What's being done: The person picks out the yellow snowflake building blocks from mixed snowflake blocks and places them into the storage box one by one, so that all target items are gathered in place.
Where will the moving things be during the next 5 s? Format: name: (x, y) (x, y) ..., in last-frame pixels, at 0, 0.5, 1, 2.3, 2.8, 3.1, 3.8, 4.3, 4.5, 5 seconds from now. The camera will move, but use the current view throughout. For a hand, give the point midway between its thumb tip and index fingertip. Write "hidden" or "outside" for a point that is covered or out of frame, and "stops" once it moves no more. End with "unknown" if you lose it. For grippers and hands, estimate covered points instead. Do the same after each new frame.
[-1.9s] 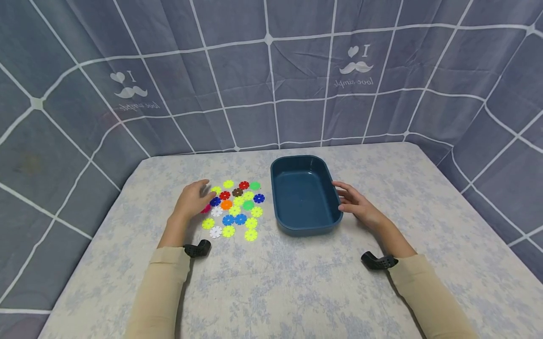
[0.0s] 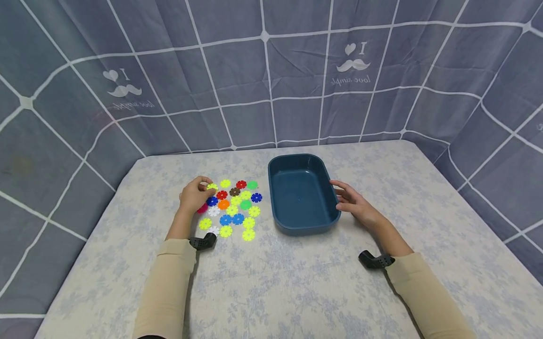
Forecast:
yellow snowflake block: (212, 187) (212, 186) (218, 176) (249, 169) (261, 170) (266, 169) (277, 168) (285, 166) (289, 164) (297, 162)
left hand: (209, 187) (208, 181) (216, 175) (247, 165) (259, 165) (263, 165) (275, 163) (283, 161) (286, 160) (294, 157)

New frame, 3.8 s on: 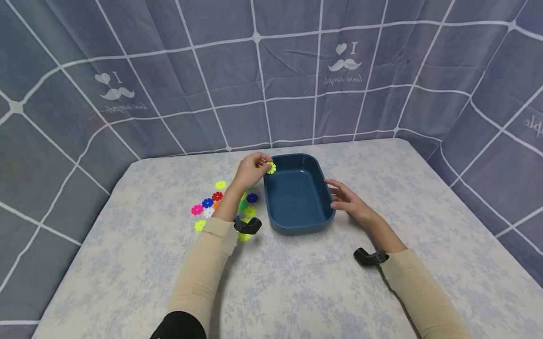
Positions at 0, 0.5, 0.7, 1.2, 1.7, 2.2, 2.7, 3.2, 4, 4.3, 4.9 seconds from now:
yellow snowflake block: (271, 168) (279, 165) (283, 163) (291, 161) (299, 161) (301, 169) (302, 172) (300, 175) stops
left hand: (269, 163) (277, 161) (280, 159) (288, 157) (296, 157) (299, 164) (299, 169) (296, 173) (297, 173) (298, 170) (301, 157)

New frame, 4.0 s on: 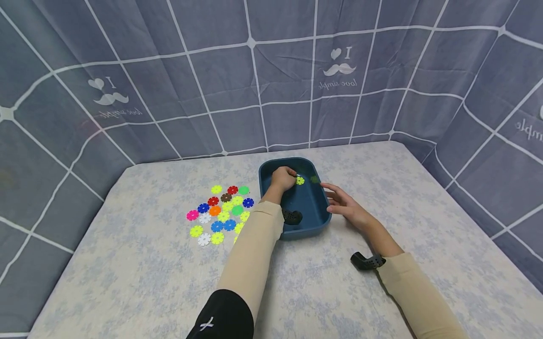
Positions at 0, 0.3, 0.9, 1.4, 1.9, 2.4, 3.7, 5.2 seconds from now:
left hand: (293, 176) (294, 174) (297, 160) (288, 149) (272, 140) (249, 141) (210, 170) (216, 187)

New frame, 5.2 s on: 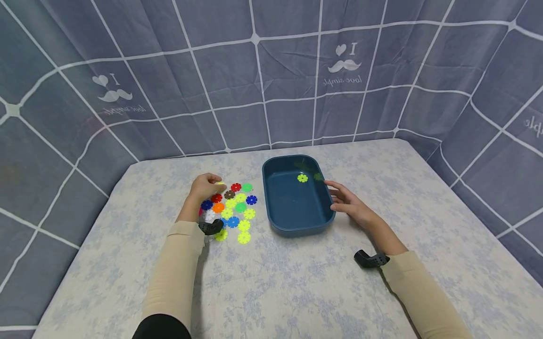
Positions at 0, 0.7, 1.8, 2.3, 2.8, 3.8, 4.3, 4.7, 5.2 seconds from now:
yellow snowflake block: (220, 184) (219, 181) (245, 172) (264, 168) (279, 159) (293, 166) (298, 175) (303, 180) (305, 186)
left hand: (220, 184) (220, 183) (246, 166) (264, 162) (280, 155) (292, 162) (296, 171) (302, 178) (304, 184)

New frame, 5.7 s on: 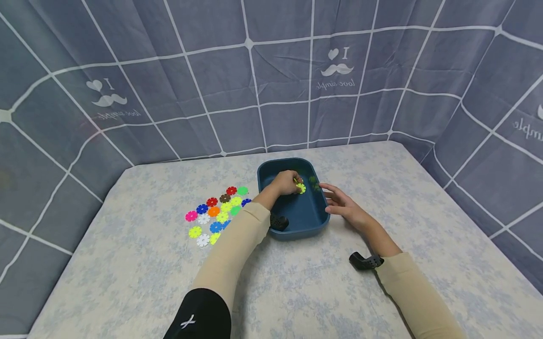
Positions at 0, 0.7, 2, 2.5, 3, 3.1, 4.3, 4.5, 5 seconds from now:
left hand: (299, 187) (299, 186) (293, 175) (283, 173) (267, 174) (261, 175) (230, 192) (230, 195) (231, 199)

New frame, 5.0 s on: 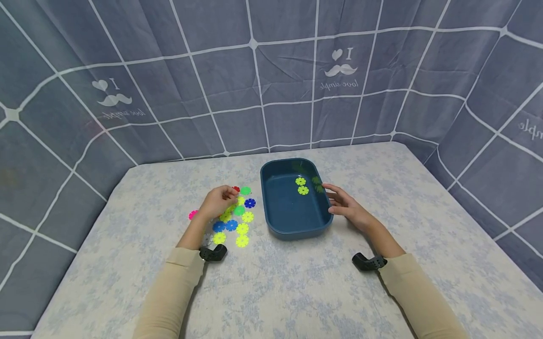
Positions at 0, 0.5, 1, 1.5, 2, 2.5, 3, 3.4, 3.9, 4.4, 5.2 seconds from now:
yellow snowflake block: (240, 201) (240, 201) (240, 201) (239, 198) (240, 198) (240, 198) (241, 193) (245, 190) (250, 185) (260, 184) (279, 186)
left hand: (234, 198) (236, 200) (236, 201) (235, 200) (235, 198) (234, 195) (235, 189) (239, 184) (245, 180) (255, 178) (276, 180)

